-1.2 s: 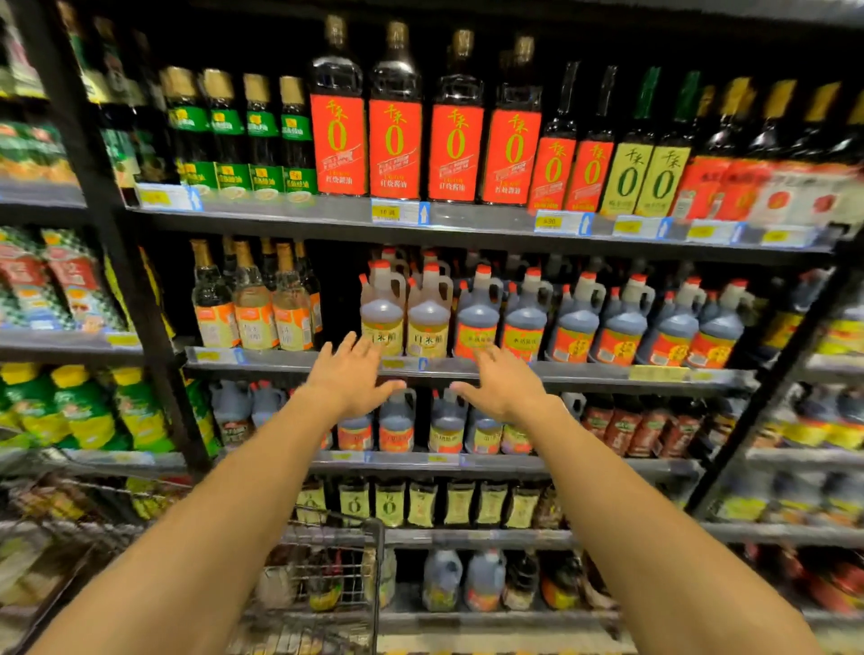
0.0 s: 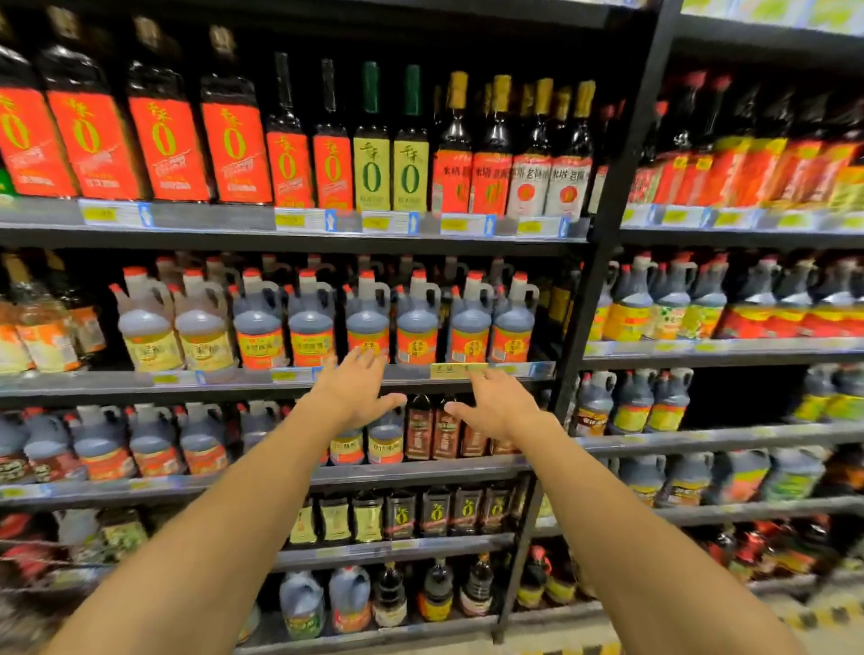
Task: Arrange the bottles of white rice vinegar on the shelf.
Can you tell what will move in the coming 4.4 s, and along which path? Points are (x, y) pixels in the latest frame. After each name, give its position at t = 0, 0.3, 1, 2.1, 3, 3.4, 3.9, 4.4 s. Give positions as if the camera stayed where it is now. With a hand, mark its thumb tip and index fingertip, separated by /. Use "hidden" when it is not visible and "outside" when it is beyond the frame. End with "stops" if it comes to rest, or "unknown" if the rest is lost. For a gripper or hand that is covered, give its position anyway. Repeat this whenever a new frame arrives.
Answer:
left hand: (402, 394)/(382, 348) (406, 382)/(385, 343) (440, 353)/(418, 322) (432, 316)/(402, 325) (433, 314)/(406, 326) (434, 314)/(405, 324) (434, 316)/(408, 326) (431, 324)/(399, 328)
right hand: (446, 402)/(471, 372) (445, 383)/(467, 355) (470, 351)/(485, 338) (458, 315)/(485, 319) (456, 314)/(482, 316) (455, 316)/(482, 317) (456, 317)/(483, 317) (462, 328)/(483, 319)

